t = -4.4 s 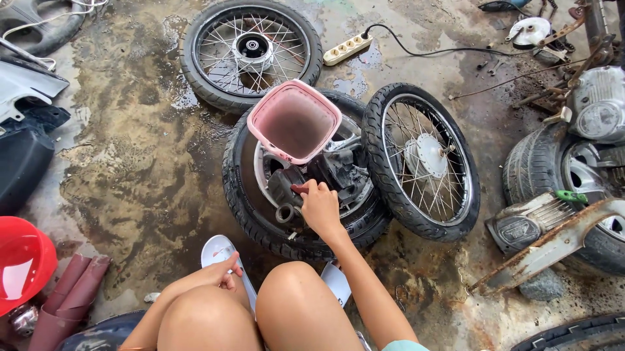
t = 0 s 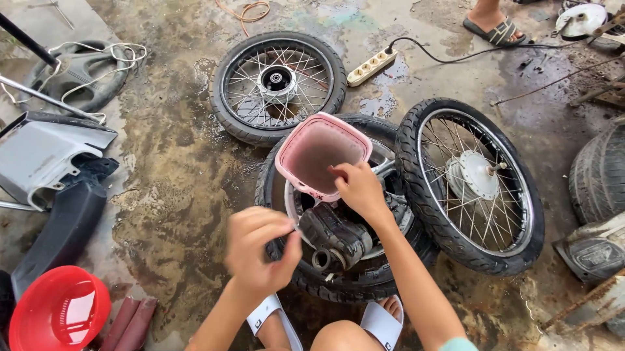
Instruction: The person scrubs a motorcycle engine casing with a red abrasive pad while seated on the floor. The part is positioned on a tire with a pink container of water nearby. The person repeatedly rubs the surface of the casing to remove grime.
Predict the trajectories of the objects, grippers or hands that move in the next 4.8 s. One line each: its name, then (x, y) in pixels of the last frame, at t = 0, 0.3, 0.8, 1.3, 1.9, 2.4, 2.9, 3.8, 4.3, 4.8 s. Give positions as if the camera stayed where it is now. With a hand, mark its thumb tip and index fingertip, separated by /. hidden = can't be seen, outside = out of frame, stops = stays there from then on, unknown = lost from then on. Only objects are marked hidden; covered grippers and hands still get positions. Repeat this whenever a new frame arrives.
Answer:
red abrasive pad: (334, 171) (326, 175) (335, 231) (339, 230) (337, 230) (333, 229) (333, 229) (338, 233) (335, 220) (333, 214)
dark motorcycle engine casing: (357, 226) (357, 226) (357, 226) (357, 226) (357, 226) (357, 226) (357, 226) (349, 215) (346, 212) (348, 209)
left hand: (294, 236)/(287, 235) (322, 220)/(318, 220) outside/(149, 317) outside/(135, 343) outside/(131, 343) outside unknown
right hand: (341, 180)/(330, 170) (330, 183)/(324, 175) (343, 242)/(334, 232) (346, 241)/(337, 230) (346, 240)/(335, 228) (341, 232)/(331, 227) (342, 238)/(333, 231) (341, 231)/(334, 230) (342, 230)/(336, 228) (339, 227)/(332, 223)

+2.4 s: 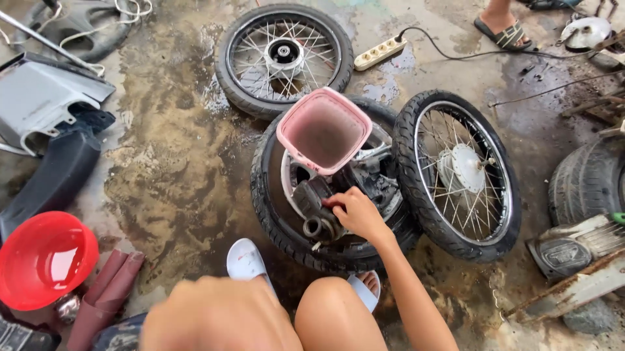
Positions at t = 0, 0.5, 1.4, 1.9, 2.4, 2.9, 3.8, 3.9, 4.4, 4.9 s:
red abrasive pad: (328, 203) (328, 204) (332, 209) (330, 197) (329, 190) (327, 197) (347, 205) (344, 199) (347, 213) (345, 212)
right hand: (335, 207)/(326, 202) (336, 212)/(327, 205) (335, 207)/(329, 206) (336, 207)/(330, 204) (333, 203)/(327, 199) (336, 204)/(329, 200) (347, 220)/(345, 215) (348, 216)/(346, 211) (349, 223)/(343, 218) (347, 224)/(344, 222)

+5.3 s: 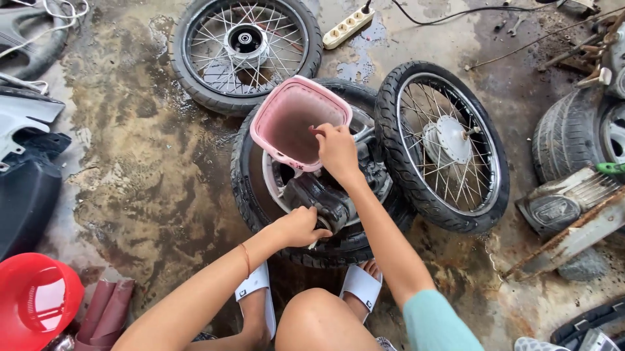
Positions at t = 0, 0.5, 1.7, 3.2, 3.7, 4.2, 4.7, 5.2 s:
red abrasive pad: (315, 131) (337, 190) (338, 210) (319, 201) (315, 197) (312, 193) (303, 183) (304, 183)
left hand: (330, 228)/(312, 212) (331, 229)/(313, 215) (333, 230)/(314, 220) (332, 231)/(312, 224) (332, 232)/(312, 225) (331, 231)/(311, 223) (333, 232)/(311, 223) (334, 234)/(312, 229)
right hand: (316, 140)/(317, 136) (347, 205)/(345, 202) (345, 215)/(345, 211) (324, 201)/(326, 197) (319, 200)/(321, 196) (317, 199)/(319, 194) (309, 195)/(312, 191) (308, 196)/(310, 193)

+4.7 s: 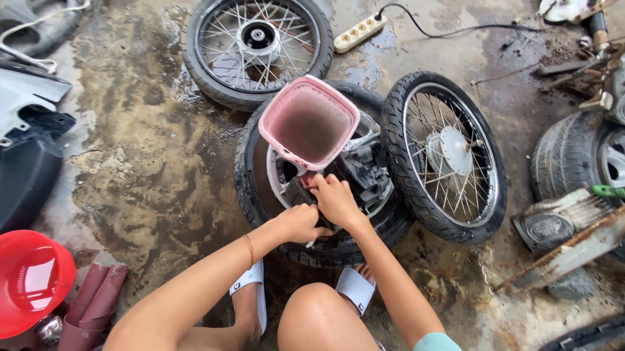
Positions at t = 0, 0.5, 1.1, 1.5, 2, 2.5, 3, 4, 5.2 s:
red abrasive pad: (308, 180) (309, 181) (314, 187) (306, 179) (308, 184) (315, 192) (329, 185) (325, 184) (335, 195)
right hand: (313, 193)/(315, 189) (312, 194)/(314, 191) (319, 196)/(321, 192) (309, 192)/(312, 187) (316, 192)/(316, 188) (321, 199)/(323, 195) (335, 195)/(337, 194) (327, 194)/(332, 191) (335, 206)/(339, 205)

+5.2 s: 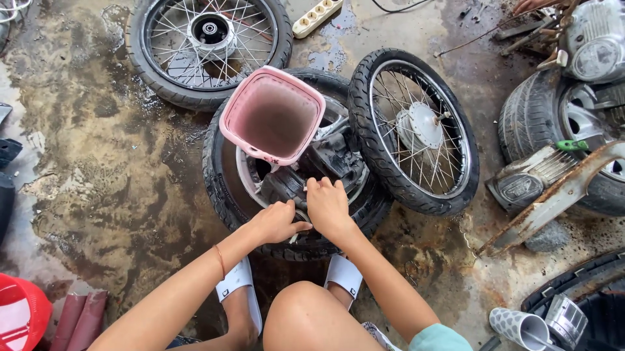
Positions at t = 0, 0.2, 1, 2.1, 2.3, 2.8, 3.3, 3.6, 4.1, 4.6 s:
red abrasive pad: (307, 186) (301, 172) (301, 187) (300, 175) (308, 187) (309, 184) (310, 187) (295, 171) (293, 170) (302, 175)
right hand: (309, 197)/(313, 195) (301, 180)/(307, 178) (302, 206)/(306, 194) (301, 182)/(306, 181) (311, 191)/(315, 189) (313, 190)/(317, 189) (313, 191)/(318, 192) (299, 182)/(303, 181) (297, 180)/(302, 178) (304, 186)/(308, 185)

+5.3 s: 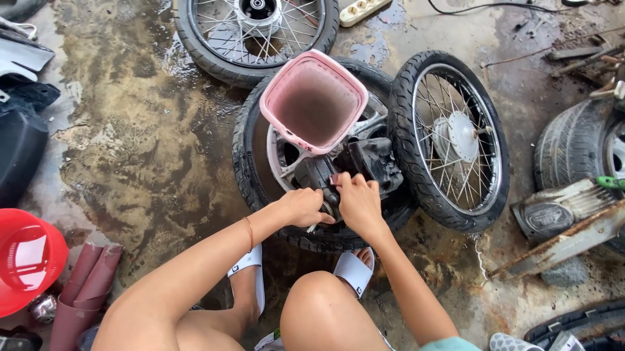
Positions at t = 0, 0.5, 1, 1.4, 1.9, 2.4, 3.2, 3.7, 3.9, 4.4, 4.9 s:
red abrasive pad: (336, 179) (347, 189) (349, 191) (339, 171) (327, 117) (356, 165) (328, 169) (328, 167) (331, 179) (335, 182) (333, 187)
left hand: (334, 219)/(317, 196) (334, 218)/(317, 196) (333, 218)/(316, 196) (333, 219)/(315, 197) (333, 218)/(315, 196) (334, 217)/(314, 194) (337, 217)/(310, 210) (337, 218)/(312, 208) stops
right hand: (337, 187)/(340, 186) (347, 197)/(351, 195) (351, 201)/(354, 199) (341, 180)/(345, 179) (326, 126)/(330, 123) (357, 173)/(359, 170) (332, 184)/(333, 184) (333, 178)/(336, 180) (337, 184)/(340, 187) (339, 190)/(342, 191) (337, 193)/(340, 196)

